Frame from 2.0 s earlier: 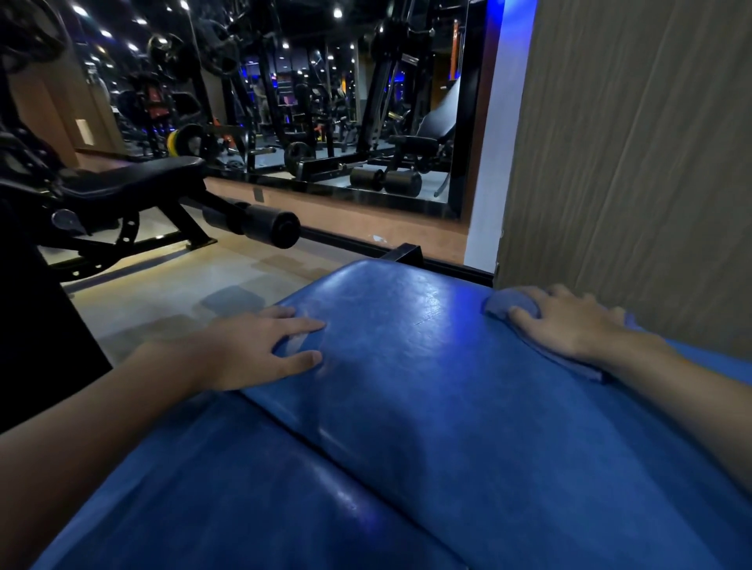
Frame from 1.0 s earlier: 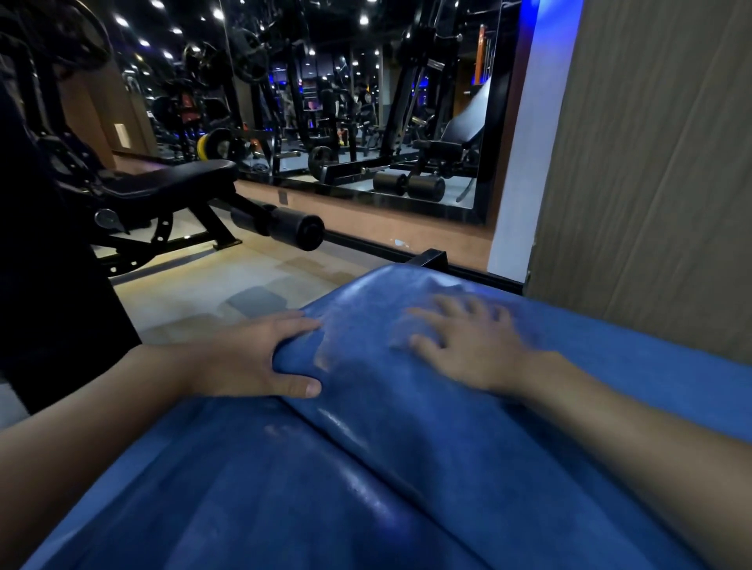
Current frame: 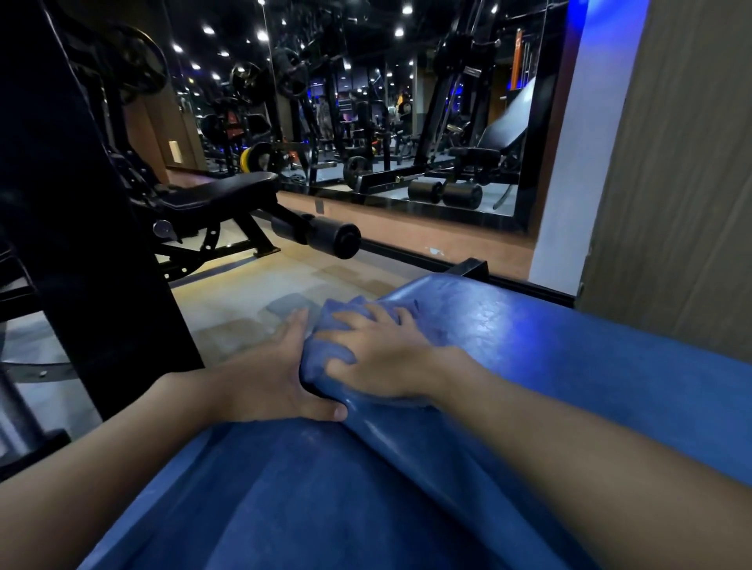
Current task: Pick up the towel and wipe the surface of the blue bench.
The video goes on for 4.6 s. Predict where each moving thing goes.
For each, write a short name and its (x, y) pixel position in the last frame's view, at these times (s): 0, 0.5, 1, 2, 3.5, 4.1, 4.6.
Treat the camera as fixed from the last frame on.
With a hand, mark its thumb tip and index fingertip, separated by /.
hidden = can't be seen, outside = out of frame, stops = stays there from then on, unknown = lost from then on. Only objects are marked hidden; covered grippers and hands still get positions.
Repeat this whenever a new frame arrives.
purple-blue towel: (353, 347) (489, 302) (340, 347) outside outside hidden hidden
left hand: (349, 415)/(306, 299) (350, 411)/(322, 302) (298, 383)/(290, 313) (479, 517)/(517, 447) outside/(707, 569) outside outside
right hand: (332, 352)/(314, 339) (469, 284)/(469, 277) (323, 358)/(298, 348) outside outside outside outside

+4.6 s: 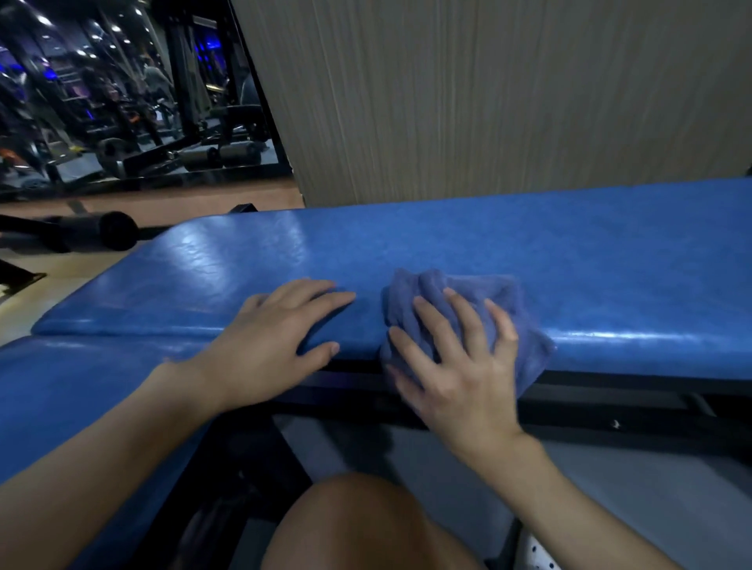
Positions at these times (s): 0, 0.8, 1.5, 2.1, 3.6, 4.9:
purple-blue towel: (464, 331) (588, 341) (610, 334) (711, 341) outside outside
left hand: (340, 345)/(353, 292) (423, 346)/(428, 295) (481, 355)/(477, 295) (555, 356)/(544, 296) outside outside
right hand: (404, 343)/(410, 324) (504, 322)/(520, 292) (529, 330)/(534, 303) (639, 344)/(639, 308) outside outside

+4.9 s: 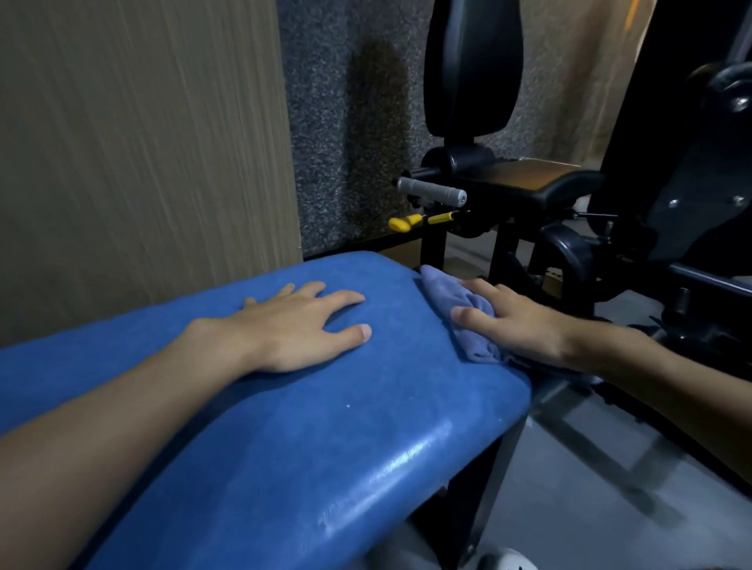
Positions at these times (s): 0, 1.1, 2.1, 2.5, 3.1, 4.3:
purple-blue towel: (462, 315) (403, 279) (260, 289) (282, 284) (232, 308) (119, 344)
left hand: (373, 328)/(366, 294) (316, 291)/(304, 266) (196, 307)/(176, 283) (300, 238)/(297, 244) (279, 271)/(273, 264) (171, 305)/(184, 294)
right hand: (446, 307)/(448, 286) (386, 272)/(385, 252) (228, 290)/(249, 285) (308, 284)/(313, 247) (283, 296)/(303, 254) (215, 317)/(243, 266)

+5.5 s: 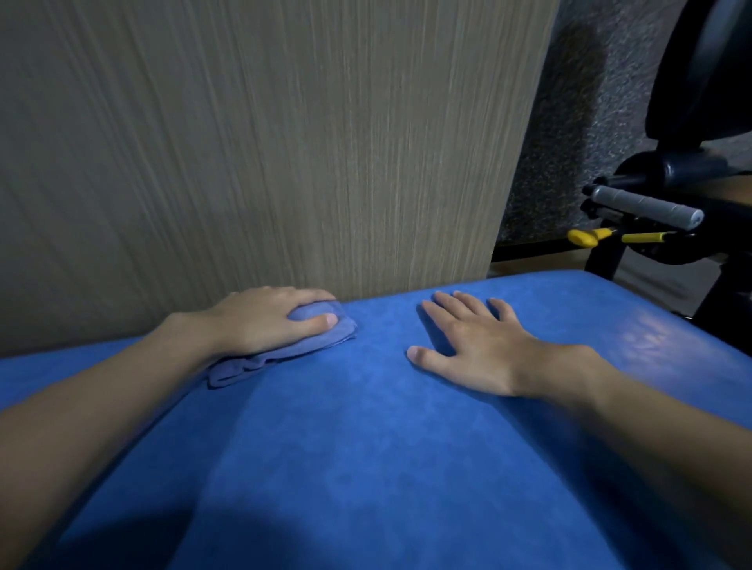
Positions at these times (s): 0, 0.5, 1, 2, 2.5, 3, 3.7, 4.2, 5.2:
purple-blue towel: (284, 343) (273, 344) (250, 345) (72, 380) (35, 383) outside outside outside outside
left hand: (336, 314)/(348, 308) (324, 319)/(330, 304) (311, 316)/(312, 306) (130, 356)/(162, 331) (100, 354)/(132, 341) (14, 353)/(50, 352) outside outside outside
right hand: (409, 348)/(423, 298) (352, 363)/(378, 305) (281, 373)/(324, 307) (156, 381)/(218, 311) (87, 412)/(161, 322) outside/(27, 350) outside outside outside

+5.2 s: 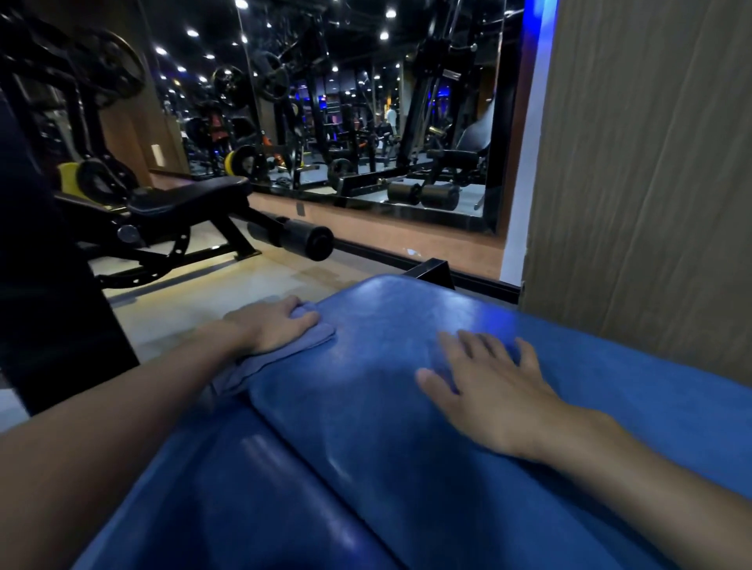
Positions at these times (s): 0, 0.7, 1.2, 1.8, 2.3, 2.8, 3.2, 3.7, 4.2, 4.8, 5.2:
purple-blue towel: (276, 348) (277, 387) (329, 556) (309, 549) outside outside (238, 534) (215, 519) outside outside (173, 426)
left hand: (321, 309)/(307, 306) (329, 365)/(315, 343) (385, 518)/(371, 420) (206, 510)/(219, 446) outside outside outside outside outside outside outside
right hand: (422, 368)/(438, 332) (388, 401)/(395, 359) (405, 479)/(411, 397) (220, 542)/(300, 431) outside/(159, 546) outside (153, 553)/(167, 468) (135, 529)/(134, 461) outside outside (118, 428)/(126, 405)

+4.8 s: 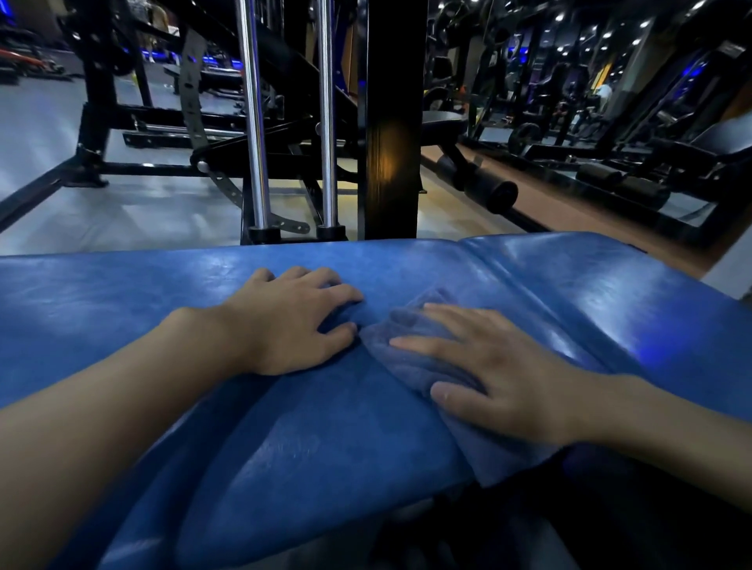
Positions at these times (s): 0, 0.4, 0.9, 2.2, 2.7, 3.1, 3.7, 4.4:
purple-blue towel: (458, 382) (453, 262) (440, 343) (412, 298) (389, 275) (369, 334) (380, 259) (318, 432)
left hand: (363, 324)/(365, 294) (359, 324)/(360, 294) (342, 321)/(348, 293) (297, 318)/(306, 284) (275, 312)/(281, 286) (261, 321)/(272, 292) (234, 325)/(250, 296) (275, 300)/(292, 278)
right hand: (430, 384)/(390, 330) (433, 247)/(425, 240) (412, 334)/(377, 297) (380, 295)/(360, 268) (370, 267)/(345, 246) (337, 339)/(308, 297) (357, 244)/(345, 230) (317, 386)/(285, 321)

